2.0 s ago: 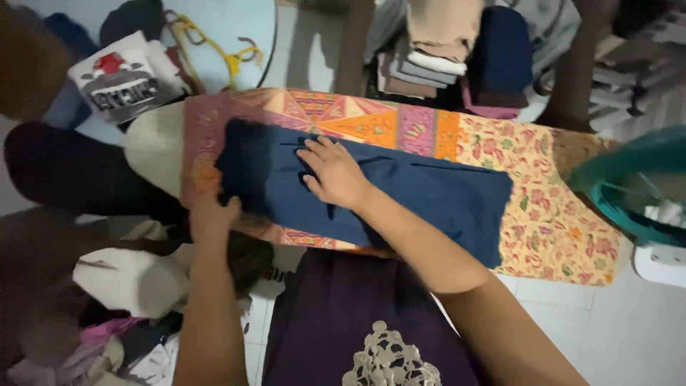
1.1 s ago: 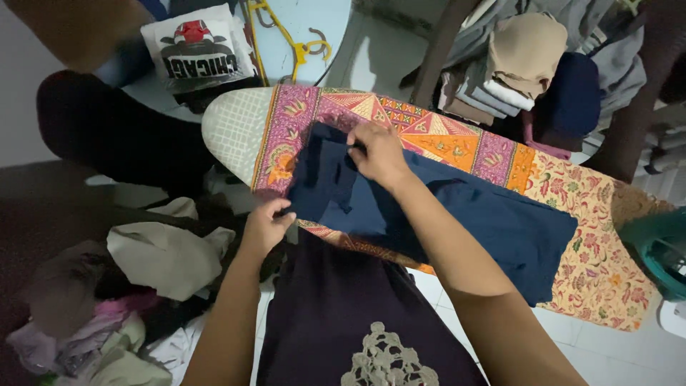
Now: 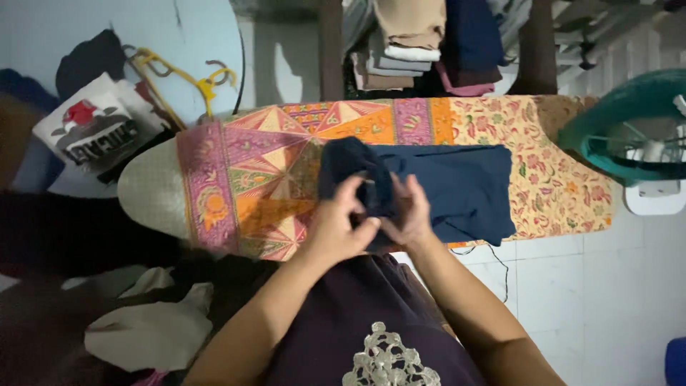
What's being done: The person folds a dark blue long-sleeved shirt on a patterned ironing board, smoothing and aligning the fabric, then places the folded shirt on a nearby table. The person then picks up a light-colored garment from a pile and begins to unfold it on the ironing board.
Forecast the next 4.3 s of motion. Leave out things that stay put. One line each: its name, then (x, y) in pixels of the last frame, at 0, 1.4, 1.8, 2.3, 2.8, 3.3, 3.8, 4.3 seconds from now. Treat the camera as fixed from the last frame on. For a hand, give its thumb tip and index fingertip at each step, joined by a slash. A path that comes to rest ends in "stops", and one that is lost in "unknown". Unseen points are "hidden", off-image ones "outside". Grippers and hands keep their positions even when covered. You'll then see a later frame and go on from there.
dark blue garment: (413, 195) (416, 205) (414, 202) (415, 204) (414, 202) (416, 207) (413, 209) (365, 180)
left hand: (373, 225)/(361, 179) (330, 161)/(330, 158) (380, 221)/(375, 182) (385, 239)/(391, 196) (384, 242)/(402, 216) (385, 247)/(397, 212) (348, 212)/(315, 177) (294, 168)/(283, 128)
right hand: (375, 223)/(414, 175) (416, 169)/(419, 166) (400, 224)/(413, 215) (419, 193)/(425, 184) (401, 159)/(400, 154) (396, 193)/(390, 166) (481, 203)/(487, 200) (428, 212)/(431, 209)

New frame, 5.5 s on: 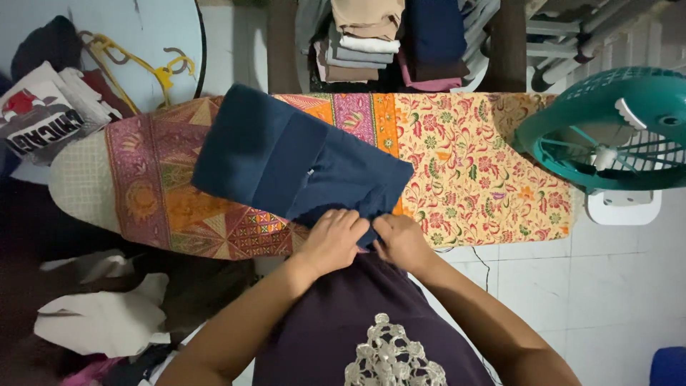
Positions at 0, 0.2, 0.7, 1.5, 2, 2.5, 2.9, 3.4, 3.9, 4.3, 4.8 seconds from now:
dark blue garment: (303, 166) (301, 168) (305, 173) (311, 181) (280, 159) (278, 153) (273, 153) (262, 160) (259, 161) (258, 159) (260, 155)
left hand: (356, 245)/(360, 230) (364, 236)/(357, 238) (299, 195)/(284, 180) (293, 195)/(292, 188) (284, 196)/(283, 186) (273, 189)/(269, 181) (274, 206)/(275, 195) (266, 192)/(264, 185) (272, 178)/(256, 165) (252, 165)/(251, 156) (290, 182)/(295, 173)
right hand: (374, 242)/(379, 230) (377, 240)/(381, 242) (391, 221)/(386, 218) (367, 235)/(365, 228) (287, 185)/(290, 188) (284, 202)/(268, 182) (283, 203)/(284, 198) (304, 158)/(300, 154) (304, 176)/(297, 154) (304, 192)/(292, 172) (316, 174)/(325, 166)

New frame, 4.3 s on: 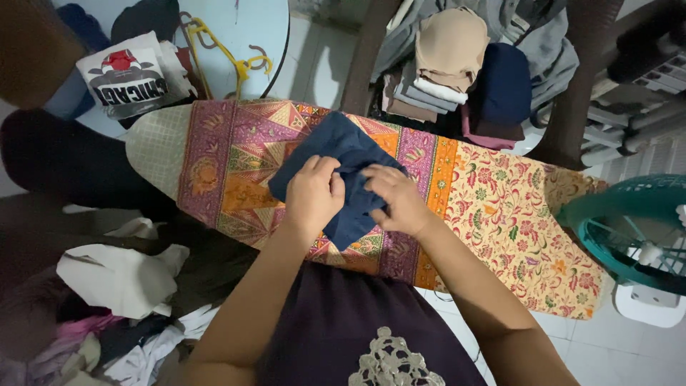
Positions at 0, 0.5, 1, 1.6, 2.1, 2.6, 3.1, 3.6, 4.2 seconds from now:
dark blue garment: (341, 172) (339, 168) (351, 173) (355, 176) (356, 175) (353, 180) (359, 185) (362, 192) (366, 197)
left hand: (335, 177)/(336, 168) (372, 203)/(379, 195) (369, 197)/(369, 178) (360, 200)/(365, 181) (374, 213)/(376, 200) (359, 217)/(363, 209) (369, 236)/(378, 219) (355, 251)/(357, 246) (395, 212)/(398, 188)
right hand: (372, 211)/(367, 191) (379, 195)/(388, 190) (383, 213)/(383, 197) (369, 216)/(373, 204) (360, 210)/(364, 198) (358, 222)/(358, 206) (380, 238)/(379, 220) (410, 208)/(411, 205) (419, 223)/(424, 210)

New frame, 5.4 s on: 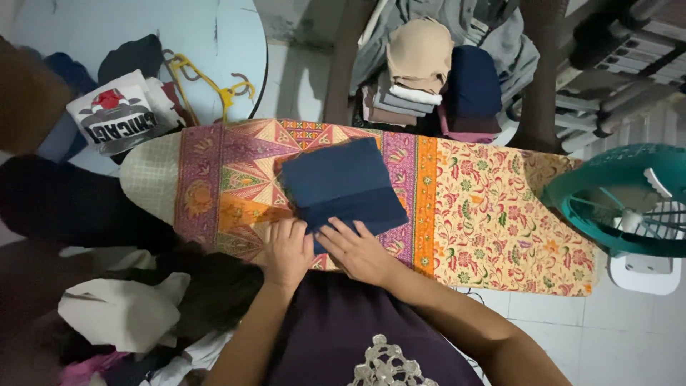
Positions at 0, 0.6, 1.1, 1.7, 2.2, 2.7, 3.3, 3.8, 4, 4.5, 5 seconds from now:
dark blue garment: (343, 191) (341, 197) (343, 197) (370, 219) (363, 209) (360, 203) (364, 191) (361, 193) (359, 192) (359, 198) (362, 200)
left hand: (310, 234)/(307, 224) (322, 249)/(317, 250) (331, 263)/(319, 236) (311, 185)/(306, 168) (319, 194)/(313, 169) (344, 228)/(314, 191) (365, 214)/(365, 181) (365, 217)/(365, 185) (364, 216)/(364, 185) (363, 224)/(352, 187) (363, 226)/(343, 187)
right hand: (335, 254)/(318, 235) (358, 229)/(350, 215) (388, 236)/(397, 188) (429, 168)/(429, 146) (403, 176)/(412, 152) (394, 222)/(397, 225) (376, 202)/(375, 173) (375, 205)/(374, 177) (374, 204)/(374, 176) (376, 206)/(391, 175) (385, 207)/(405, 179)

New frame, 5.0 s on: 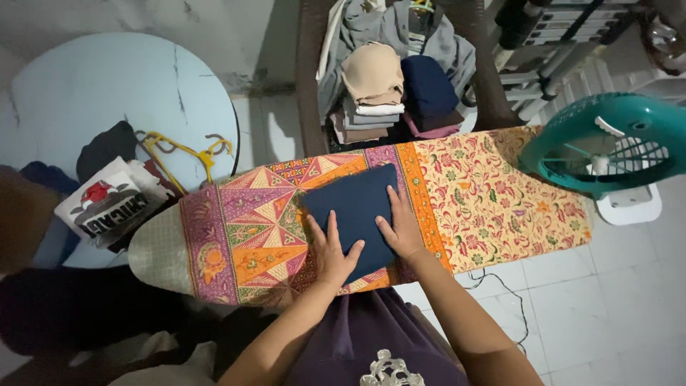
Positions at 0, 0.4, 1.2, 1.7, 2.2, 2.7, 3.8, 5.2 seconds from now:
dark blue garment: (354, 220) (362, 217) (436, 178) (442, 178) (455, 138) (413, 106) (49, 281) outside
left hand: (363, 244)/(333, 214) (365, 242)/(333, 206) (425, 207)/(394, 170) (425, 203)/(395, 168) (440, 165)/(410, 125) (400, 142)/(360, 106) (55, 309)/outside outside
right hand: (377, 220)/(387, 189) (388, 214)/(401, 184) (452, 180)/(457, 155) (476, 207)/(462, 218) (469, 167)/(456, 171) (434, 147)/(431, 148) (141, 245)/(164, 217) outside

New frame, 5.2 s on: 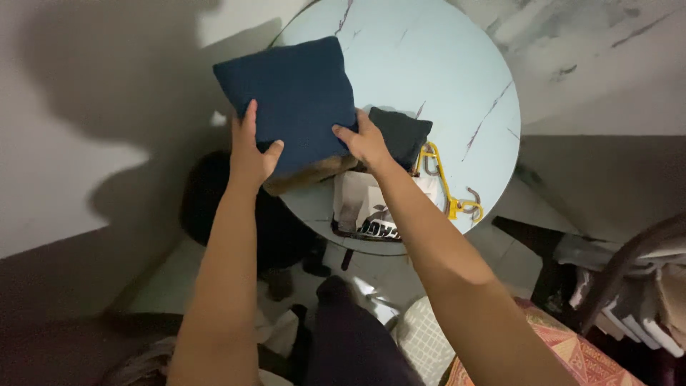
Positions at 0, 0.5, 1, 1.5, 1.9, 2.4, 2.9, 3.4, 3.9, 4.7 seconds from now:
left hand: (280, 138)/(253, 100) (281, 151)/(232, 116) (428, 323)/(423, 276) (476, 374)/(481, 346) outside/(459, 384) outside outside outside outside unknown
right hand: (329, 126)/(349, 110) (350, 154)/(371, 125) (478, 297)/(493, 255) (506, 379)/(517, 347) (470, 377)/(472, 354) outside outside outside outside outside

